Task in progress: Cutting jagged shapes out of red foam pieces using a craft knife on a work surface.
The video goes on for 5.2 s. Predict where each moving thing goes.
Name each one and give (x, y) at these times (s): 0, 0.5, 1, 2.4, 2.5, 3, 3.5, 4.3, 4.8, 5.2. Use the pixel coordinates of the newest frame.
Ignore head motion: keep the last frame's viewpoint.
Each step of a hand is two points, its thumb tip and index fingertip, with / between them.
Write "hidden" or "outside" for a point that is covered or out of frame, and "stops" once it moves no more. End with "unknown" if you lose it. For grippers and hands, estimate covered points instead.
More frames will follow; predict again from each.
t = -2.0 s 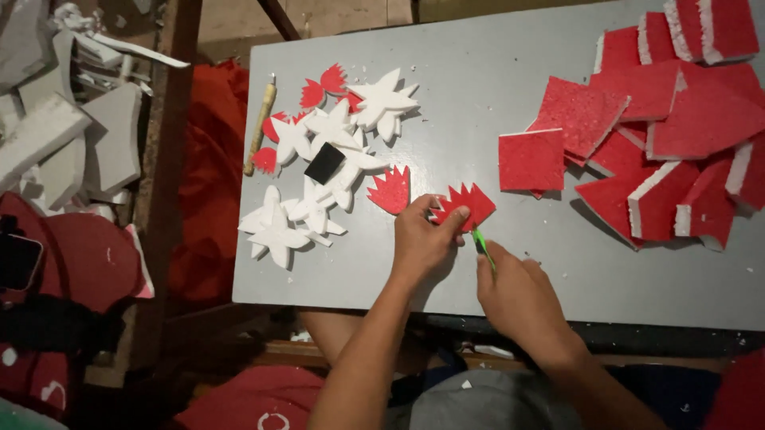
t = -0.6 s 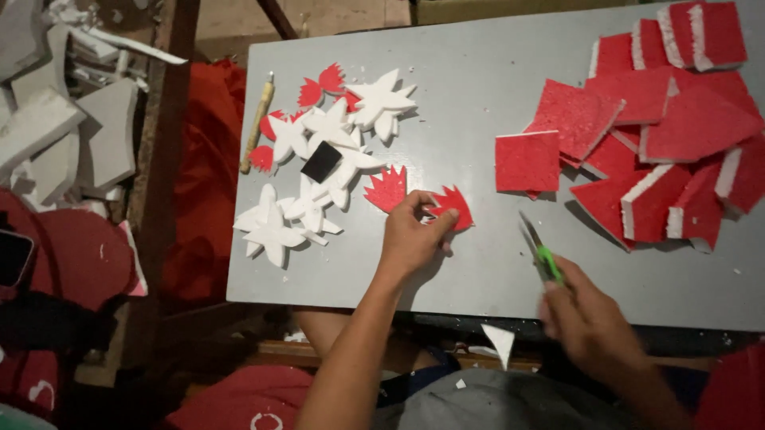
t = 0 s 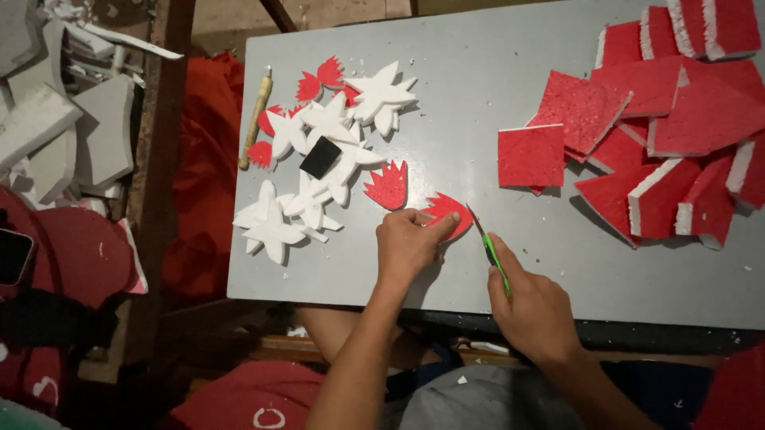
green craft knife: (490, 248) (484, 246) (482, 244) (514, 243) (506, 225) (499, 230) (509, 261) (553, 257) (542, 257) (554, 249)
jagged red foam tulip: (448, 215) (447, 220) (446, 225) (447, 214) (449, 215) (446, 215) (440, 198) (422, 176) stops
red foam square: (531, 156) (531, 156) (531, 156) (531, 156) (531, 156) (531, 156) (531, 156) (535, 162) (476, 207) (471, 213)
left hand: (455, 216)/(436, 245) (455, 218)/(437, 256) (457, 219)/(413, 248) (439, 232)/(419, 239) (434, 225)/(414, 227) (455, 237)/(427, 201) (430, 224)/(428, 183) (535, 184)/(534, 117) (461, 216)/(450, 190) (455, 227)/(439, 189)
right hand: (495, 276)/(493, 235) (490, 281)/(491, 238) (488, 285)/(488, 240) (520, 273)/(514, 241) (497, 252)/(501, 221) (489, 247)/(498, 222) (500, 277)/(503, 281) (561, 265)/(548, 293) (556, 263)/(540, 292) (565, 258)/(540, 277)

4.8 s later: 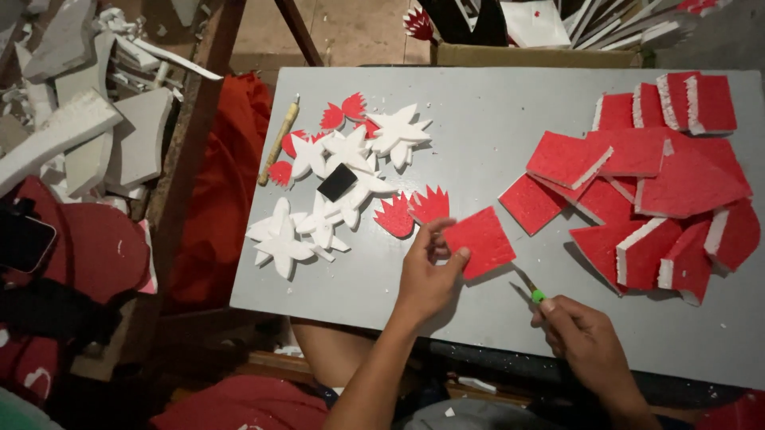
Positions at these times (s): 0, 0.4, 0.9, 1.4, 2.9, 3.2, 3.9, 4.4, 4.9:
green craft knife: (537, 295) (548, 289) (550, 289) (525, 282) (475, 259) (475, 259) (475, 260) (474, 258) (467, 256)
left hand: (465, 249)/(456, 224) (458, 259)/(445, 222) (467, 254)/(463, 237) (457, 257)/(463, 245) (465, 264)/(463, 254) (465, 264)/(462, 254) stops
right hand: (549, 302)/(532, 329) (557, 299)/(533, 314) (560, 301)/(532, 308) (530, 301)/(514, 306) (480, 291)/(483, 259) (480, 295)/(484, 260) (478, 294)/(491, 274) (482, 288)/(489, 282) (471, 274)/(479, 281)

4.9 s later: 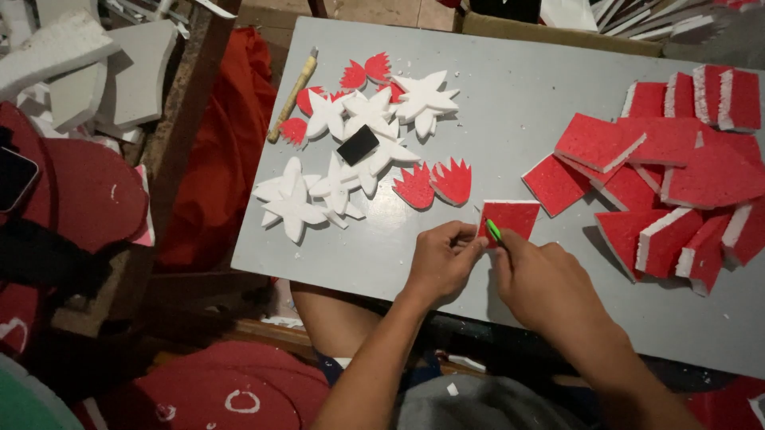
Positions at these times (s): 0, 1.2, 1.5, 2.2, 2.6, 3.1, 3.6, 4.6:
green craft knife: (494, 231) (502, 237) (492, 233) (496, 244) (495, 245) (495, 247) (500, 252) (512, 257)
left hand: (484, 241)/(480, 235) (486, 236)/(482, 230) (487, 241)/(479, 233) (486, 240)/(480, 245) (485, 238)/(481, 244) (484, 238)/(479, 242) (486, 239)/(483, 240) (467, 236)/(501, 223)
right hand: (499, 249)/(502, 258) (511, 266)/(509, 257) (495, 254)/(497, 251) (500, 278)/(508, 256) (511, 288)/(507, 259) (518, 296)/(505, 251) (517, 293)/(512, 262) (526, 284)/(525, 259)

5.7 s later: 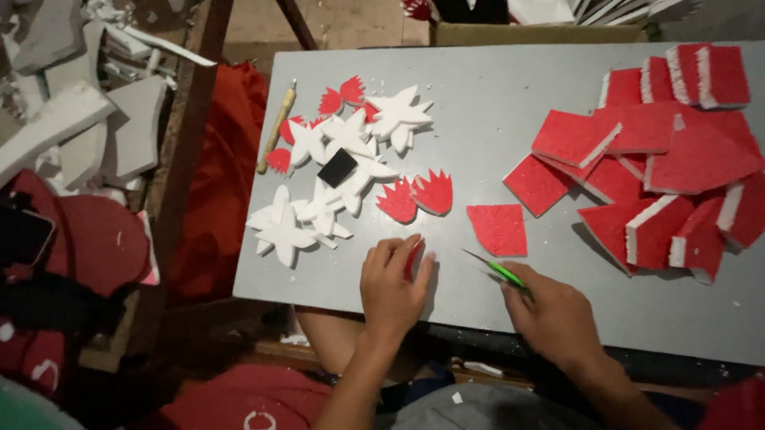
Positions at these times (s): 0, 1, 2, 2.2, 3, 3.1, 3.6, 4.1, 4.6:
green craft knife: (504, 274) (540, 236) (498, 233) (496, 228) (498, 231) (499, 231) (493, 226) stops
left hand: (429, 254)/(419, 236) (491, 241)/(471, 218) (484, 223)/(482, 219) (483, 223)/(485, 220) (490, 233)/(486, 220) (491, 233)/(485, 223) (489, 236)/(488, 230) (486, 236)/(488, 221) (486, 236)/(488, 228)
right hand: (508, 291)/(502, 267) (513, 247)/(523, 226) (502, 258)/(501, 231) (502, 257)/(502, 229) (500, 262)/(509, 229) (499, 264)/(511, 229) (497, 256)/(514, 253) (500, 251)/(519, 262) (499, 246)/(521, 255)

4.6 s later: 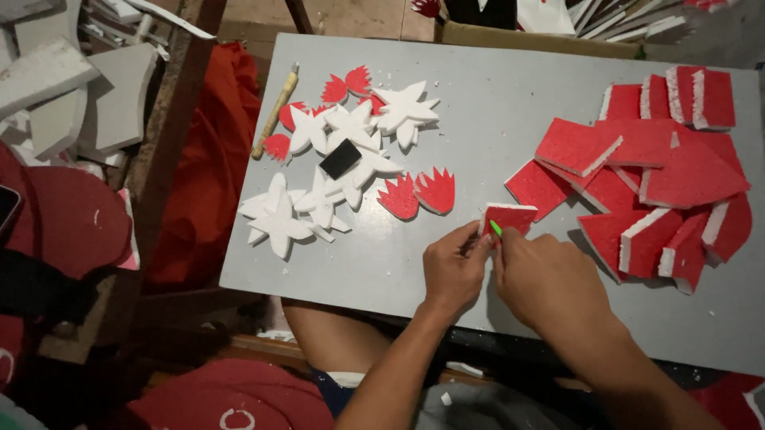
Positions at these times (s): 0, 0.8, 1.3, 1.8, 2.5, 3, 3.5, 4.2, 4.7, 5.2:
green craft knife: (495, 227) (507, 234) (504, 233) (502, 231) (501, 231) (497, 234) (537, 247) (544, 271) (542, 240) (523, 219)
red foam square: (509, 222) (501, 220) (505, 222) (505, 223) (507, 224) (507, 224) (502, 226) (492, 220) stops
left hand: (488, 238)/(489, 230) (489, 234)/(488, 223) (486, 234)/(492, 234) (486, 237)/(479, 221) (486, 236)/(486, 234) (484, 236)/(488, 239) (487, 235)/(484, 244) (477, 223)/(477, 217) (481, 210)/(472, 203) (485, 213)/(479, 205)
right hand: (501, 249)/(521, 259) (510, 253)/(500, 234) (507, 256)/(507, 249) (507, 247)/(507, 262) (506, 255)/(512, 255) (506, 255)/(511, 269) (551, 271)/(546, 249) (524, 286)/(520, 298) (543, 253)/(519, 242) (524, 242)/(516, 222)

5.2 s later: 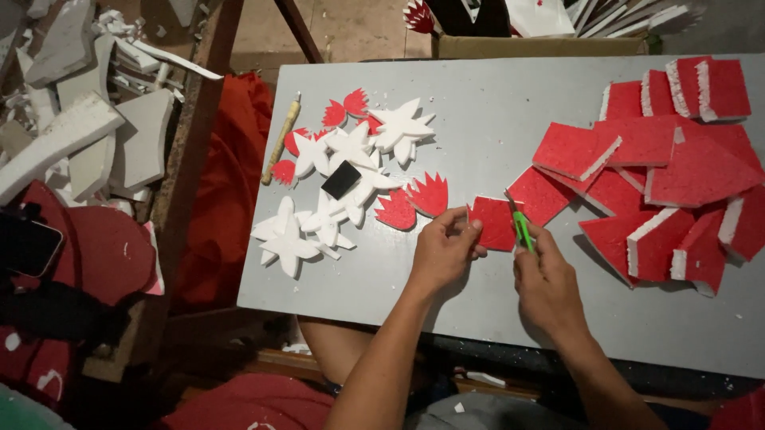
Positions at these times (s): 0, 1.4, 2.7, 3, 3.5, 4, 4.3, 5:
green craft knife: (521, 226) (496, 228) (495, 230) (495, 230) (528, 242) (500, 235) (502, 236) (496, 233)
left hand: (484, 221)/(479, 213) (481, 226)/(482, 239) (481, 230)/(480, 233) (478, 230)/(476, 241) (475, 228)/(476, 227) stops
right hand: (522, 249)/(515, 229) (499, 265)/(507, 230) (506, 261)/(514, 254) (503, 260)/(520, 255) (538, 270)/(539, 239) (508, 258)/(498, 240) (503, 261)/(501, 246) (505, 260)/(505, 252)

